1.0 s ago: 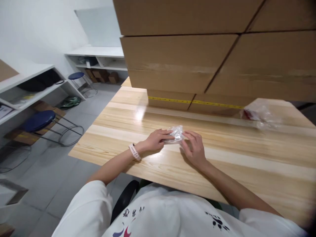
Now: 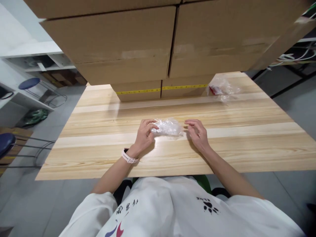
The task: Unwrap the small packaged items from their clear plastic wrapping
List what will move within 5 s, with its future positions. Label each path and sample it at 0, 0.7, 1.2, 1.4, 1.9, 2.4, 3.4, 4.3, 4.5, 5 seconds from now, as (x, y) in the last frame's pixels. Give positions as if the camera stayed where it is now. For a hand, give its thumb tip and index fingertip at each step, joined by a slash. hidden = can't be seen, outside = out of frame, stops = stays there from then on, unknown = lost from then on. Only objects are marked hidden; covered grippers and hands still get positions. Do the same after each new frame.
clear plastic wrap sheet (from small brown packets): (168, 128) (178, 126) (164, 122) (155, 123) (156, 124) (153, 124) (160, 121) (160, 117) (160, 123) (160, 128)
small brown snack packet: hidden hidden (158, 128) (157, 126) (156, 125) (156, 125) (156, 125) (160, 125) (158, 135) (158, 141)
small brown snack packet: hidden hidden hidden (168, 126) (169, 126) (169, 126) (169, 126) (170, 126) (170, 137) (168, 142)
left hand: (152, 131)/(159, 129) (157, 133)/(158, 118) (150, 123)/(146, 120) (138, 117)/(134, 118) (123, 118)/(115, 119) (103, 119)/(96, 118) (144, 108)/(145, 110) (156, 127)/(160, 121) (155, 143)/(160, 137) (155, 143)/(161, 133)
right hand: (188, 128)/(183, 124) (197, 121)/(204, 116) (170, 135)/(166, 127) (172, 135)/(167, 129) (175, 133)/(170, 129) (176, 133)/(175, 133) (183, 115)/(180, 116) (171, 128)/(168, 122) (177, 141)/(173, 139) (167, 144)/(163, 134)

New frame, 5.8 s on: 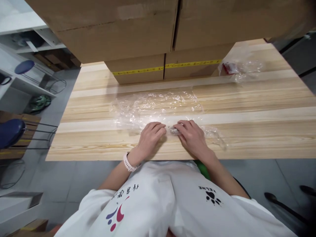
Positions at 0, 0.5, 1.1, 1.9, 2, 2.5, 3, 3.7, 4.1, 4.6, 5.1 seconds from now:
clear plastic wrap sheet (from small brown packets): (162, 116) (162, 118) (162, 119) (162, 119) (162, 119) (162, 119) (162, 119) (161, 111) (171, 96) (172, 100) (167, 96)
small brown snack packet: (160, 144) (160, 139) (151, 137) (166, 152) (164, 151) (161, 136) (163, 136) (158, 124) (158, 124) (158, 124) (154, 122)
small brown snack packet: (174, 130) (173, 138) (187, 140) (185, 131) (185, 148) (179, 135) (170, 138) (170, 139) (170, 139) (168, 140) (160, 125)
left hand: (162, 136)/(165, 137) (156, 141)/(161, 134) (154, 142)/(149, 130) (166, 155)/(169, 148) (163, 153)/(167, 147) (161, 139)/(163, 133) (162, 141)/(160, 124) (144, 109)/(144, 110) (151, 96)/(148, 90) (150, 102)/(148, 102) (147, 103)/(145, 102)
right hand: (179, 135)/(174, 129) (175, 142)/(171, 134) (184, 147)/(182, 134) (183, 137)/(181, 126) (183, 152)/(179, 141) (177, 139)/(173, 130) (170, 141)/(166, 128) (182, 107)/(181, 110) (201, 83)/(197, 84) (164, 145)/(165, 140) (154, 132)/(151, 123)

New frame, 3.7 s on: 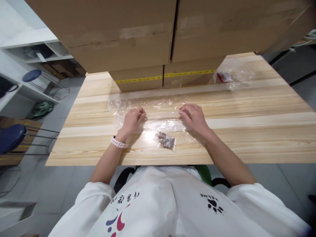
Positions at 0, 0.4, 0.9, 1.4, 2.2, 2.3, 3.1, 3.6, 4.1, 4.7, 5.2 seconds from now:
clear plastic wrap sheet (from small brown packets): (160, 116) (170, 102) (171, 106) (166, 102) (164, 103) (163, 103) (159, 105) (158, 105) (156, 105) (166, 116) (166, 119)
small brown snack packet: (161, 136) (161, 136) (161, 136) (154, 126) (153, 127) (158, 129) (164, 128) (168, 120) (168, 122) (167, 114) (162, 115)
small brown snack packet: (169, 143) (169, 143) (167, 145) (160, 129) (157, 131) (165, 132) (174, 131) (174, 123) (174, 126) (171, 118) (168, 121)
left hand: (144, 114)/(144, 115) (151, 102)/(148, 97) (150, 108)/(148, 107) (147, 109)/(145, 107) (149, 110)/(145, 115) (149, 111)/(146, 116) (149, 112)/(145, 115) (149, 114)/(148, 116) (146, 111)/(145, 114) (156, 110)/(164, 107) (158, 113)/(165, 111)
right hand: (180, 113)/(180, 115) (196, 91)/(194, 91) (164, 149)/(164, 144) (154, 136)/(151, 128) (156, 133)/(153, 128) (160, 132)/(157, 128) (167, 134)/(167, 127) (170, 125)/(169, 117) (170, 126)/(167, 119) (163, 120)/(165, 108) (163, 120)/(161, 106)

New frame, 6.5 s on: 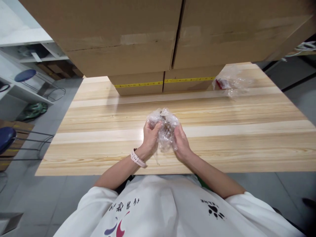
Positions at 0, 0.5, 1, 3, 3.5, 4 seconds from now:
clear plastic wrap sheet (from small brown packets): (163, 128) (181, 130) (252, 86) hidden hidden hidden
small brown snack packet: (164, 121) (181, 126) (254, 81) hidden hidden hidden
left hand: (164, 121)/(159, 118) (181, 137)/(179, 127) (151, 149)/(151, 142) (219, 90)/(226, 81) (219, 90)/(224, 85) unknown
right hand: (173, 127)/(170, 115) (178, 127)/(183, 122) (249, 79)/(268, 74) unknown

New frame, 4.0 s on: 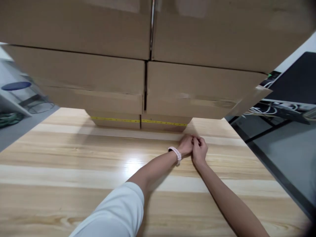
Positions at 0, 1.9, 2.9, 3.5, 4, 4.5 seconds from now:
clear plastic wrap sheet (from purple packet): hidden (84, 119) (106, 143) (91, 141) (92, 133) (151, 182)
purple packet: hidden (88, 116) (106, 142) (92, 137) (90, 128) (134, 181)
small silvery plastic-wrapped bundle: hidden (75, 126) hidden (93, 153) stops
right hand: (194, 137)/(192, 136) (73, 140)/(68, 140) (124, 169)/(119, 169) (124, 169)/(118, 169) (123, 168)/(131, 153) (165, 174)/(166, 171)

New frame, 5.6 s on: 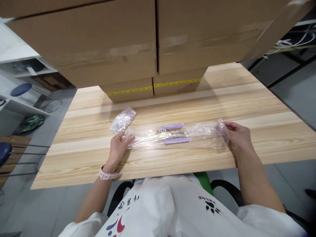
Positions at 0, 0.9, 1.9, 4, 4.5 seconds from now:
clear plastic wrap sheet (from purple packet): (175, 134) (172, 138) (176, 120) (176, 140) (176, 140)
purple packet: (174, 134) (174, 136) (174, 136) (178, 129) (181, 111)
gold and red snack packet: (170, 134) (171, 135) (171, 135) (178, 119) (170, 112)
left hand: (135, 137)/(130, 135) (170, 168)/(175, 162) (154, 122)/(156, 115) (172, 123)/(178, 118) (170, 111)/(170, 112)

